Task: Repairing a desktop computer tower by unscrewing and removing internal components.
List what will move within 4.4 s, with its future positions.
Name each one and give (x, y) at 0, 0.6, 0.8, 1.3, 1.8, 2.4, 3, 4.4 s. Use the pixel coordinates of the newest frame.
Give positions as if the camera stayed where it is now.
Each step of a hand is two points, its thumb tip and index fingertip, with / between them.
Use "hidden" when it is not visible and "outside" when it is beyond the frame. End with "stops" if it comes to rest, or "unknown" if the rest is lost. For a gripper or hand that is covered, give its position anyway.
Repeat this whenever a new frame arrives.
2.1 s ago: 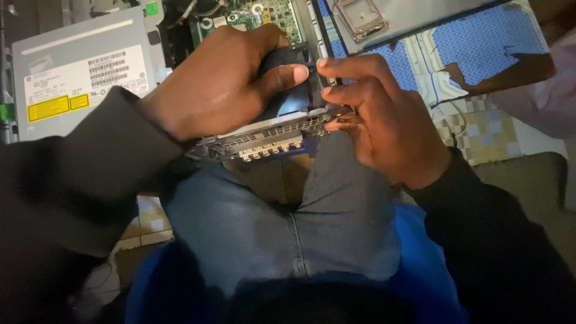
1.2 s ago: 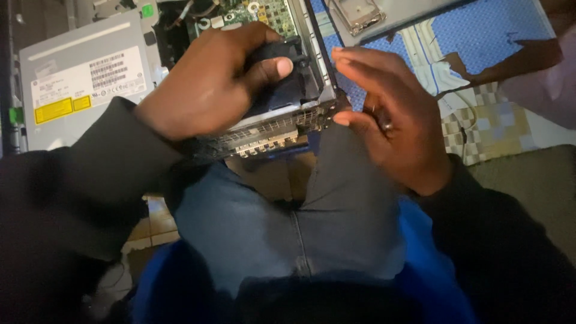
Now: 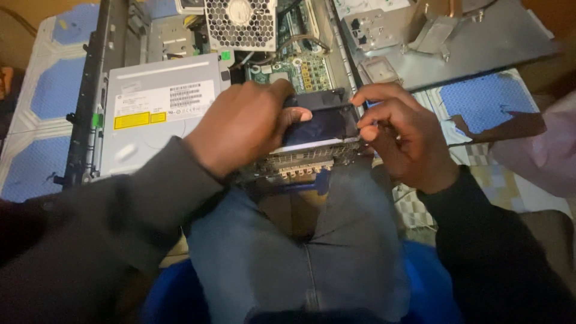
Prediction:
open desktop computer tower: (225, 65) (206, 66) (190, 58) (183, 57) (183, 55) (192, 57) (199, 58) (220, 69)
clear-handled screwdriver: (361, 130) (340, 102) (318, 104) (271, 109) (286, 90) (297, 80) (323, 53) (354, 154)
left hand: (305, 119)/(285, 110) (254, 167)/(238, 150) (247, 169)/(226, 152) (232, 168)/(217, 146) (234, 167)/(220, 147) (239, 173)/(223, 152) (241, 172)/(225, 146) (324, 117)/(330, 106)
right hand: (365, 130)/(366, 124) (314, 123)/(313, 90) (291, 129)/(286, 100) (271, 120)/(263, 95) (270, 101)/(270, 94) (272, 99)/(274, 109) (295, 79)/(294, 73) (343, 160)/(358, 149)

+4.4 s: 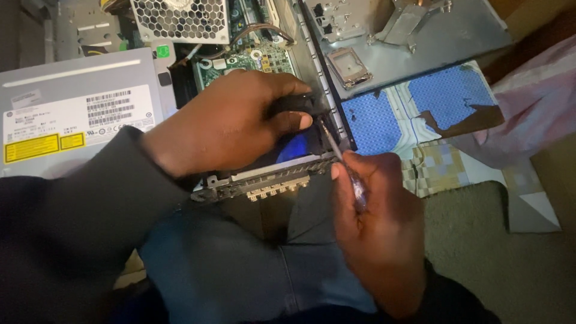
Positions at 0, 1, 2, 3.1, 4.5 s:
open desktop computer tower: (165, 62) (131, 60) stops
clear-handled screwdriver: (346, 166) (337, 165) (338, 168) (362, 174) (355, 171)
left hand: (308, 121)/(312, 105) (305, 123)/(311, 102) (319, 143)/(333, 130) (322, 125)/(296, 120) (346, 182)/(360, 208)
right hand: (333, 172)/(350, 159) (326, 173)/(339, 163) (341, 179)/(355, 171) (351, 185)/(368, 200) (349, 182)/(374, 189)

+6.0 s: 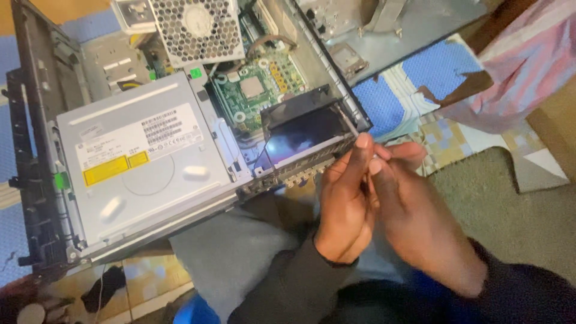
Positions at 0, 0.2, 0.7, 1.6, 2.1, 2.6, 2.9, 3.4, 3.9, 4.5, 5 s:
clear-handled screwdriver: (371, 155) (367, 154) (364, 157) (363, 162) (361, 162) (370, 164) (370, 159) (375, 159) (370, 156) (366, 161) (368, 161)
left hand: (360, 142)/(388, 162) (355, 147)/(384, 162) (356, 156)/(397, 148) (353, 156)/(379, 166) (346, 161)/(384, 159) (358, 151)/(385, 159) (356, 148)/(380, 159) (362, 147)/(388, 159) (355, 149)/(385, 162) (350, 151)/(386, 156) (352, 148)/(377, 162)
right hand: (376, 168)/(363, 165) (372, 176)/(374, 167) (380, 184)/(397, 177) (369, 183)/(373, 186) (384, 182)/(398, 173) (365, 187)/(385, 176) (384, 178)/(377, 202) (396, 167)/(383, 205) (382, 173)/(369, 175) (391, 177)/(409, 182) (390, 182)/(383, 214)

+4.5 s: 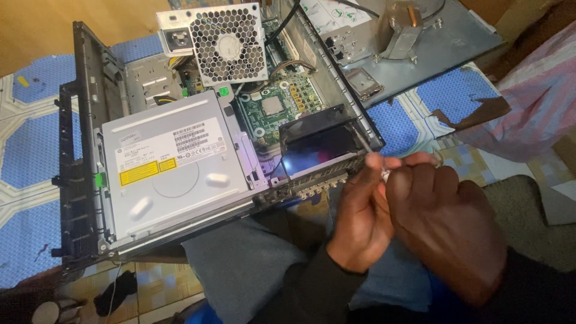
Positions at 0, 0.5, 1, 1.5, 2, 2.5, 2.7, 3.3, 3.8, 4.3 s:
clear-handled screwdriver: (381, 167) (383, 168) (382, 163) (385, 162) (386, 163) (384, 162) (383, 162) (382, 166) (391, 162) (392, 165)
left hand: (366, 157)/(399, 162) (367, 155)/(392, 168) (366, 160)/(402, 157) (370, 153)/(393, 163) (376, 165)/(398, 173) (375, 154)/(407, 154) (369, 151)/(399, 156) (363, 157)/(397, 171) (374, 155)/(403, 162) (370, 157)/(398, 160)
right hand: (405, 184)/(422, 189) (405, 189)/(397, 221) (395, 195)/(417, 180) (400, 195)/(420, 185) (393, 188)/(401, 179) (403, 189)/(412, 168) (395, 195)/(409, 181) (394, 187)/(392, 199) (404, 192)/(417, 173) (410, 186)/(408, 207)

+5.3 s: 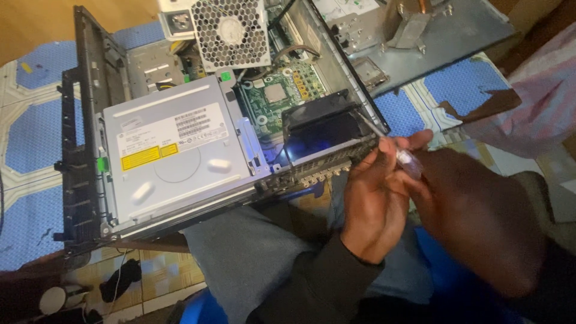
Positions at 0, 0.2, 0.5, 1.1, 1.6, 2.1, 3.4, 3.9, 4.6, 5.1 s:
clear-handled screwdriver: (398, 151) (393, 150) (397, 152) (399, 152) (399, 154) (398, 158) (400, 158) (395, 163) (396, 149) (393, 154)
left hand: (381, 143)/(402, 148) (372, 144)/(402, 145) (378, 148)/(407, 149) (385, 144)/(409, 151) (382, 149)/(412, 143) (381, 145)/(408, 155) (384, 155)/(420, 148) (380, 151)/(402, 161) (378, 150)/(413, 147) (382, 149)/(405, 153)
right hand: (404, 184)/(420, 177) (409, 182)/(404, 199) (407, 181)/(412, 180) (409, 185)/(425, 165) (408, 186)/(429, 177) (402, 192)/(418, 174) (408, 196)/(419, 175) (404, 198)/(425, 178) (407, 179)/(421, 157) (411, 187)/(406, 167)

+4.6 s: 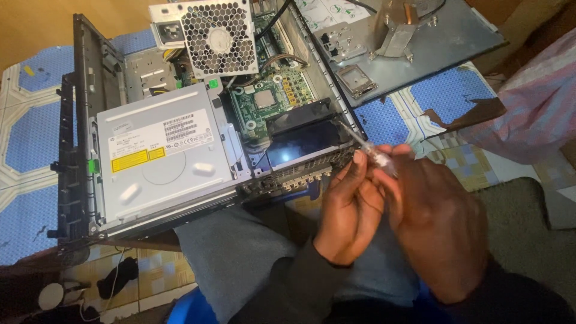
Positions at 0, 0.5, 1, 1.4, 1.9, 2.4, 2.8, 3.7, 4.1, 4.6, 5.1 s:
clear-handled screwdriver: (372, 151) (369, 156) (368, 164) (369, 162) (370, 162) (367, 169) (366, 165) (368, 165) (369, 162) (370, 164) (400, 162)
left hand: (355, 152)/(389, 150) (361, 152)/(382, 156) (354, 160)/(378, 166) (355, 158)/(388, 158) (355, 161)/(382, 161) (353, 161)/(377, 162) (350, 157)/(375, 160) (356, 157)/(380, 161) (355, 156)/(387, 156) (327, 154)/(331, 136) (326, 114)/(319, 130)
right hand: (382, 180)/(395, 160) (386, 188)/(380, 169) (374, 191)/(396, 192) (381, 194)/(384, 182) (381, 193)/(393, 176) (375, 205)/(374, 194) (374, 202)/(385, 174) (379, 201)/(369, 182) (382, 197)/(390, 183) (378, 195)/(377, 183) (391, 169)/(399, 152)

